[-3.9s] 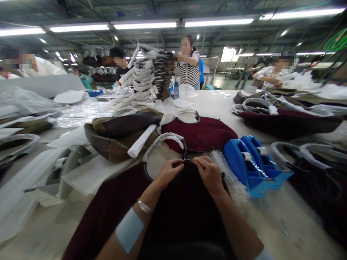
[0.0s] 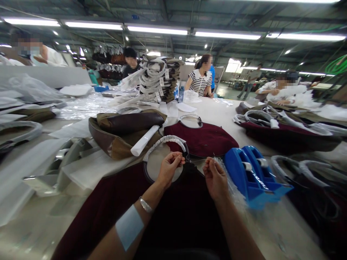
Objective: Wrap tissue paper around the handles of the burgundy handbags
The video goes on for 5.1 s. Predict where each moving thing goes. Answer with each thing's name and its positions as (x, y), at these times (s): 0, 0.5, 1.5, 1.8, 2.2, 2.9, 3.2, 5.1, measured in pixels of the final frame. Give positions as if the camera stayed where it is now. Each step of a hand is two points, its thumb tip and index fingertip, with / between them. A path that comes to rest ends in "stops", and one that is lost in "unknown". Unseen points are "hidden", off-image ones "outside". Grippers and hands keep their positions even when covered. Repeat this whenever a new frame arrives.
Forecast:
thin plastic tag fastener: (194, 160) (193, 161) (191, 165) (191, 165) (189, 165) (191, 152) hidden hidden
left hand: (182, 156)/(182, 155) (188, 162)/(189, 161) (191, 166)/(190, 162) (190, 167)/(190, 162) (189, 167)/(189, 163) (180, 159)/(179, 157) (183, 163)/(183, 163) unknown
right hand: (210, 161)/(209, 160) (203, 163)/(200, 159) (195, 166)/(194, 164) (194, 167)/(193, 165) (193, 167)/(191, 166) (200, 164)/(200, 161) (194, 170)/(194, 167) (92, 174)/(96, 176)

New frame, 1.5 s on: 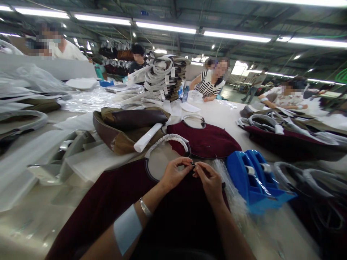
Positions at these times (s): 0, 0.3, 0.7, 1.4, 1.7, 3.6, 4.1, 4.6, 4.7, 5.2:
white tissue paper sheet: (95, 162) (95, 162) (95, 162) (95, 162) (95, 162) (95, 162) (87, 165) (153, 125) (169, 133) (159, 143)
thin plastic tag fastener: (194, 165) (193, 165) (192, 165) (194, 152) hidden hidden hidden hidden hidden hidden
dark ring bag charm: (194, 168) (193, 167) (192, 168) (191, 167) (190, 166) hidden hidden hidden (176, 164) hidden
left hand: (194, 166)/(193, 162) (193, 167)/(192, 162) (192, 167)/(191, 162) (182, 158)/(182, 156) (185, 163)/(185, 163) unknown
right hand: (198, 167)/(196, 164) (197, 167)/(195, 165) (195, 167)/(193, 166) (203, 165)/(202, 162) (196, 170)/(195, 168) (95, 167)/(98, 169) (85, 155)/(87, 160) (180, 97)/(178, 101) (208, 116)/(206, 120) (211, 150)/(219, 142)

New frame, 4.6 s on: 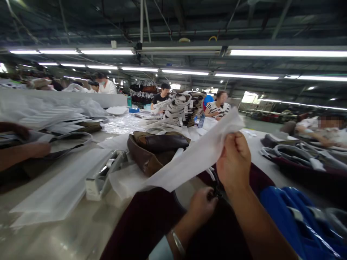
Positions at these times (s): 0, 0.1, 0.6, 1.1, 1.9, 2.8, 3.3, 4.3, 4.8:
white tissue paper sheet: (195, 153) (203, 160) (188, 168) (189, 172) (195, 180) (196, 182) (198, 183) (218, 222) (228, 222)
right hand: (227, 136)/(223, 138) (244, 150)/(242, 152) (247, 182)/(253, 173) (227, 184)/(222, 176) (218, 188)/(214, 177) (215, 190)/(209, 185) (217, 188)/(212, 185) (223, 186)/(217, 185) (228, 187)/(222, 184)

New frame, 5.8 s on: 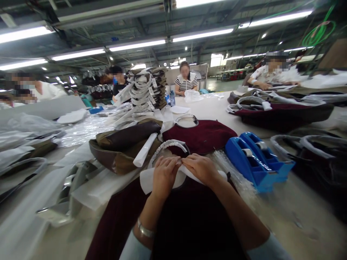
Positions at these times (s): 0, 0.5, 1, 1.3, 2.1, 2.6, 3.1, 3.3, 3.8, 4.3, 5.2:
left hand: (179, 165)/(181, 158) (181, 167)/(182, 165) (180, 167)/(182, 163) (179, 165)/(180, 162) (177, 166)/(179, 166) (179, 167)/(180, 165) (179, 168)/(180, 166) stops
right hand: (185, 164)/(182, 163) (186, 166)/(185, 170) (183, 163)/(183, 168) (184, 164)/(180, 167) (183, 165)/(179, 166) (184, 166)/(181, 166) (184, 167)/(180, 167) (182, 166)/(180, 167) (184, 169)/(181, 168) (182, 167)/(181, 168) (183, 169)/(184, 171)

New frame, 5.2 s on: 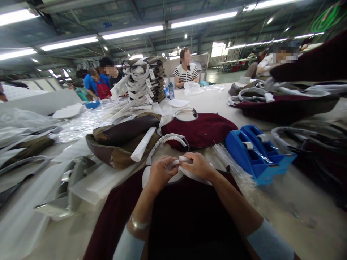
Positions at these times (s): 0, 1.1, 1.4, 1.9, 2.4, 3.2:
right hand: (181, 163)/(183, 165) (182, 164)/(184, 165) (184, 166)/(187, 168) (181, 162)/(184, 166) (183, 166)/(187, 168) (184, 168)/(188, 170)

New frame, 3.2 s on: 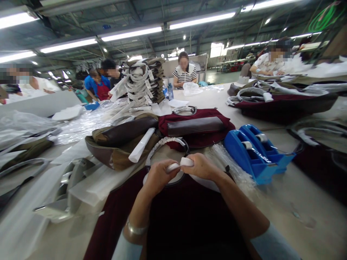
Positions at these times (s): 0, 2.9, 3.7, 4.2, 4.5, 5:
white tissue paper sheet: (182, 166) (223, 189) (206, 194) (186, 195) (188, 191) (185, 190)
dark ring bag charm: hidden (185, 158) (186, 160) (186, 167) (186, 171) (188, 171)
left hand: (179, 169)/(179, 166) (188, 157)/(187, 157) (185, 159)/(182, 158) (186, 166)/(180, 160) (186, 169)/(180, 165) (176, 161)/(179, 168)
right hand: (183, 168)/(187, 170) (227, 175)/(221, 171) (208, 179)/(205, 183) (187, 170)/(184, 174) (194, 163)/(185, 168) (191, 167)/(186, 165)

